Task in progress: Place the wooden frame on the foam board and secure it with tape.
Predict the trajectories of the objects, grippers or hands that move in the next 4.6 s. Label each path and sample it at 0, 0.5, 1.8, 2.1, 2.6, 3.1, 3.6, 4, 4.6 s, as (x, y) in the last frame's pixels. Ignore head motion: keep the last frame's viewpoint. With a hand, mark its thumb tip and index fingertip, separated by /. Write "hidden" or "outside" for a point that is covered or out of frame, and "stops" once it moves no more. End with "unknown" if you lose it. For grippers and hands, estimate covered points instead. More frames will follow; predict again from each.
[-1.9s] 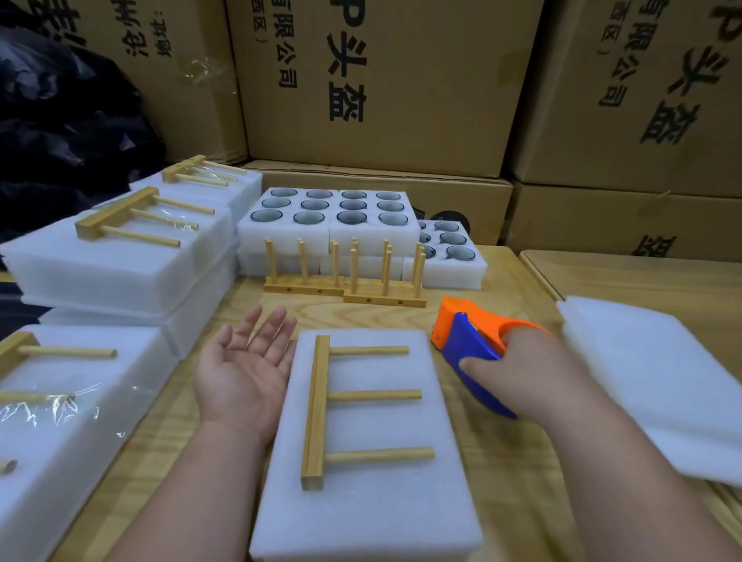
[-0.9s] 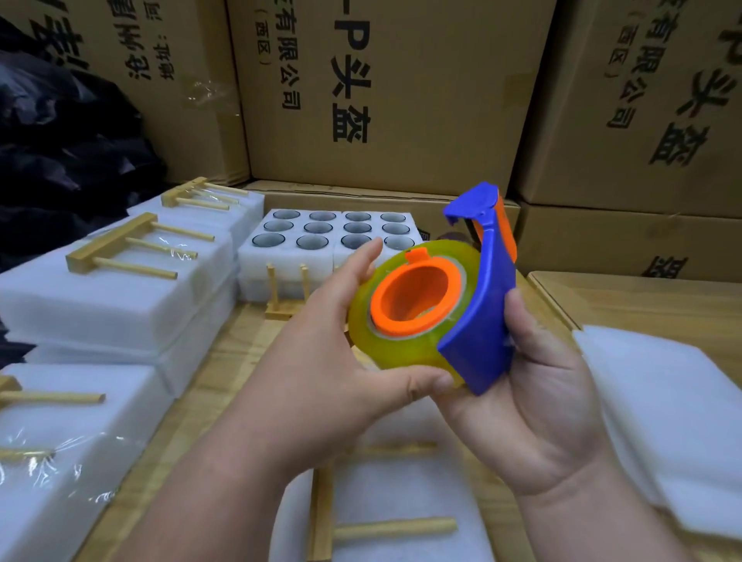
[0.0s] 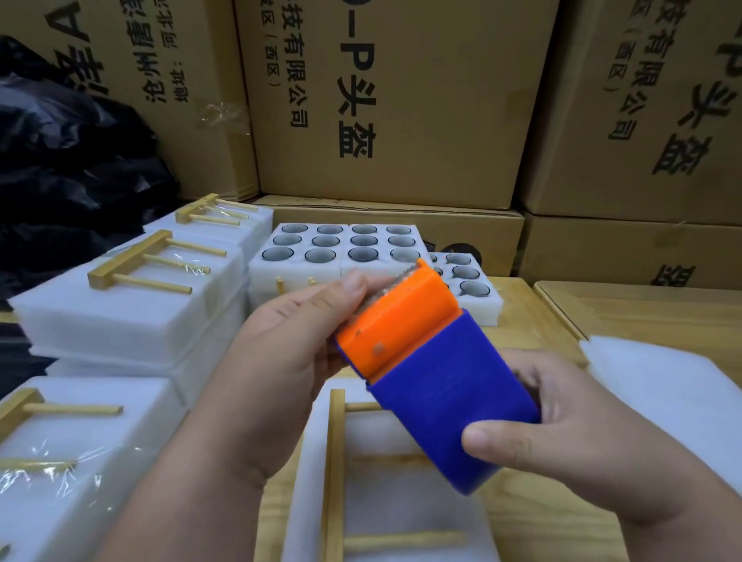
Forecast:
blue and orange tape dispenser: (435, 377) (430, 392) (453, 381) (420, 365) (311, 387) (320, 381) (455, 334) (422, 325) (359, 329)
left hand: (359, 285)/(396, 285) (348, 309)/(369, 304) (371, 331)/(383, 328) (324, 316)/(340, 321) (262, 410)/(254, 395) (242, 379)/(255, 384) (248, 404)/(250, 413) (270, 437)/(270, 446) (282, 460)/(287, 478)
right hand: (459, 434)/(437, 411) (466, 458)/(453, 440) (494, 352)/(486, 359) (446, 317)/(455, 340) (195, 333)/(288, 315) (231, 343)/(319, 327) (324, 241)/(411, 245) (258, 248)/(340, 247) (178, 307)/(312, 275)

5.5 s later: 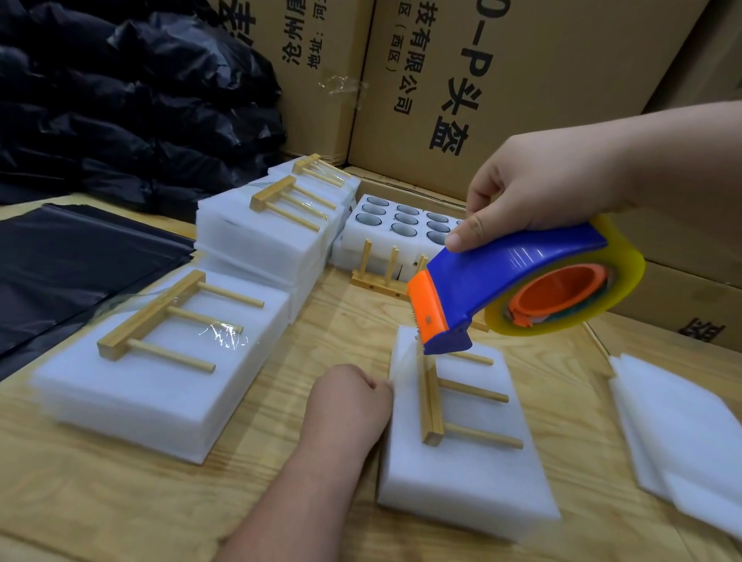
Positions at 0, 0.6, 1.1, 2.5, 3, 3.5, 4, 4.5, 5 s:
blue and orange tape dispenser: (527, 282) (537, 287) (568, 324) (656, 389) (637, 398) (676, 414) (632, 410) (611, 402) (614, 415)
left hand: (378, 384)/(361, 408) (377, 377)/(370, 352) (492, 401)/(435, 299) (526, 443)/(486, 339) (581, 452)/(527, 350) (564, 457)/(540, 365) (563, 458)/(533, 367) (559, 455)/(522, 368) (559, 454)/(522, 367)
right hand: (447, 239)/(472, 244) (450, 238)/(478, 244) (500, 272)/(518, 277) (650, 362)/(661, 374) (615, 374)/(615, 384) (662, 383)/(666, 400) (566, 377)/(592, 380) (518, 348)/(562, 356) (525, 353)/(561, 365)

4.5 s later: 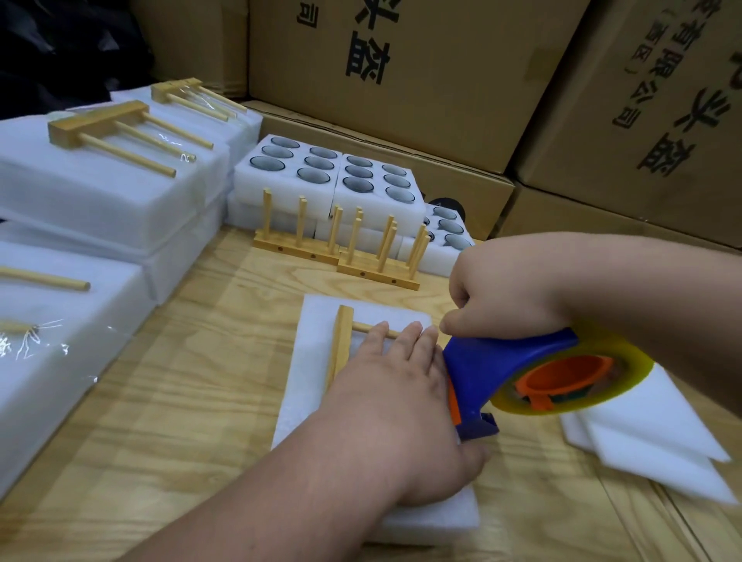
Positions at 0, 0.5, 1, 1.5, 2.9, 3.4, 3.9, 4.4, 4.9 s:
blue and orange tape dispenser: (539, 373) (541, 385) (563, 396) (483, 353) (497, 348) stops
left hand: (483, 435)/(446, 333) (483, 433)/(445, 332) (484, 435)/(448, 328) (497, 458)/(448, 327) (516, 513)/(453, 331) (516, 516)/(454, 330) (510, 516)/(454, 333) (518, 488)/(455, 339) (483, 350)/(459, 281)
right hand: (437, 313)/(487, 318) (445, 318)/(485, 329) (473, 336)/(512, 352) (473, 318)/(487, 309) (438, 364)/(444, 410) (433, 369)/(429, 390) (451, 355)/(444, 388) (440, 365)/(439, 364) (448, 382)/(441, 380)

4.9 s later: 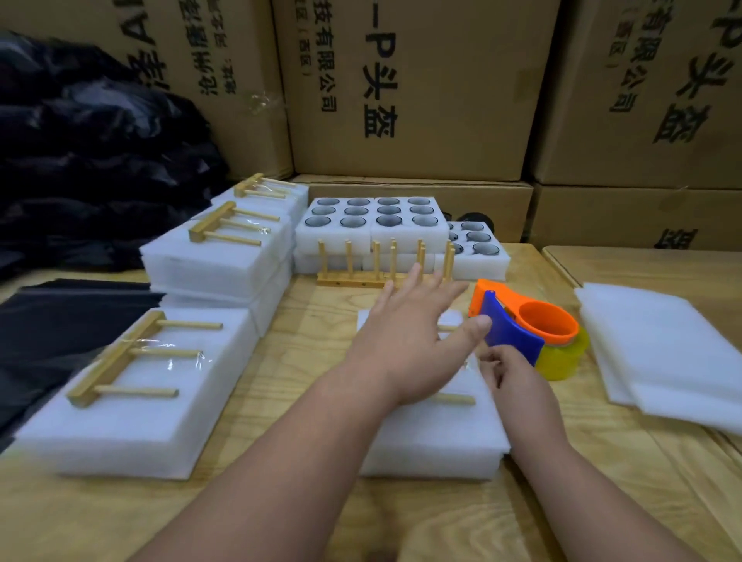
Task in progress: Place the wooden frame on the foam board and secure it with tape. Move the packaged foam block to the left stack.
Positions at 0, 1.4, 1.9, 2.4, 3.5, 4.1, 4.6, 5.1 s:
wooden frame with three pegs: (446, 392) (132, 276) (109, 290) (108, 297) (116, 303) stops
covered white foam block: (429, 406) (157, 331) (134, 338) (134, 345) stops
left hand: (481, 317)/(464, 275) (10, 331)/(71, 329) (3, 327)/(31, 339) outside (404, 368)/(386, 330) (403, 364)/(385, 323) stops
right hand: (483, 360)/(478, 360) (469, 371)/(467, 371) (468, 371)/(465, 370) (466, 372)/(465, 371) (438, 379)/(450, 381) (413, 214)/(409, 196) (415, 235)/(406, 228) (411, 244)/(395, 224)

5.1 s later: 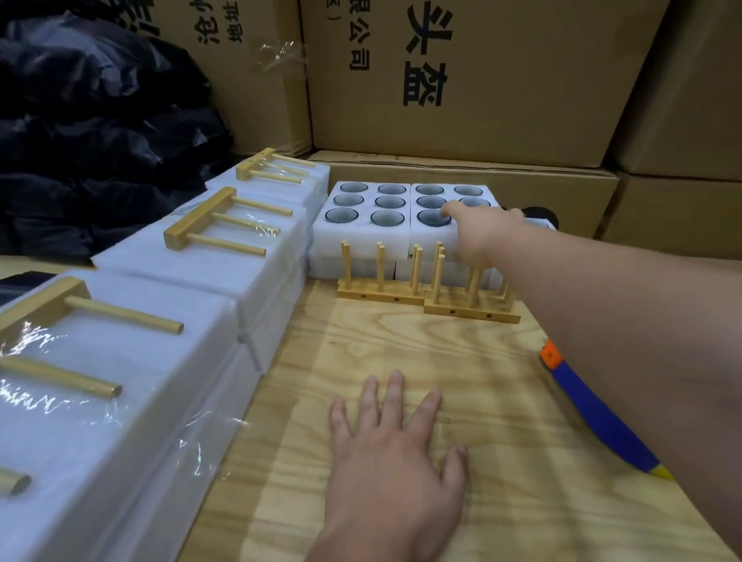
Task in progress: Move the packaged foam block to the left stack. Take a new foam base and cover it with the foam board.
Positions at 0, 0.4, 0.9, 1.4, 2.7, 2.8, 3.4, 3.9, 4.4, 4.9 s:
foam base holding six cups: (450, 217) (454, 209) (492, 106) (541, 386) outside stops
thin white foam sheet: outside outside outside outside outside outside hidden hidden hidden (564, 347)
left hand: (463, 441)/(435, 369) (462, 443)/(434, 369) (461, 443)/(434, 374) (433, 443)/(426, 384) unknown
right hand: (464, 251)/(442, 223) (464, 237)/(441, 215) (502, 172)/(496, 126) (566, 521)/(532, 436) unknown

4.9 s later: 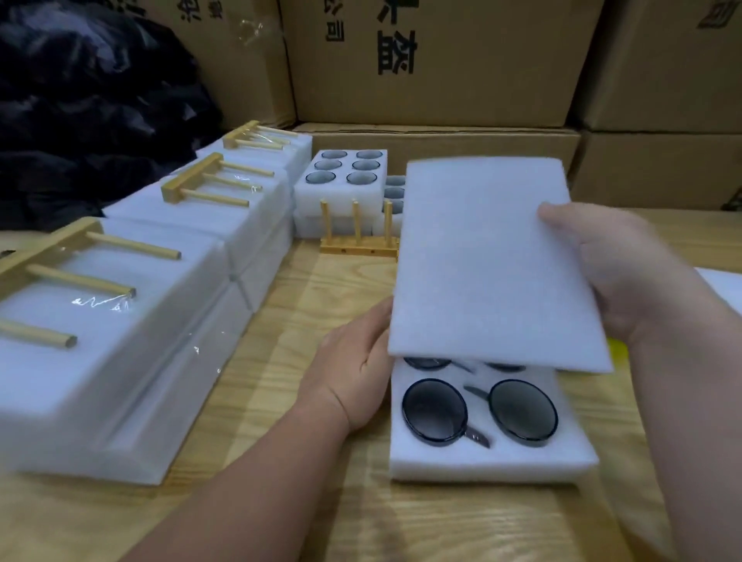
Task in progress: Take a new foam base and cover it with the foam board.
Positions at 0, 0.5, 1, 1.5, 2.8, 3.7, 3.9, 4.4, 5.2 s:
thin white foam sheet: (493, 264) (489, 331) (484, 368) (484, 372) (464, 374) stops
left hand: (397, 321)/(417, 315) (402, 326)/(417, 299) (385, 322)/(403, 282) stops
right hand: (535, 211)/(519, 220) (514, 261)/(505, 279) (503, 316)/(522, 327) (500, 313)/(524, 321) (385, 327)/(402, 286) (455, 379)/(456, 313) (439, 369)/(447, 307) (407, 286)/(408, 278) (412, 249)/(425, 233)

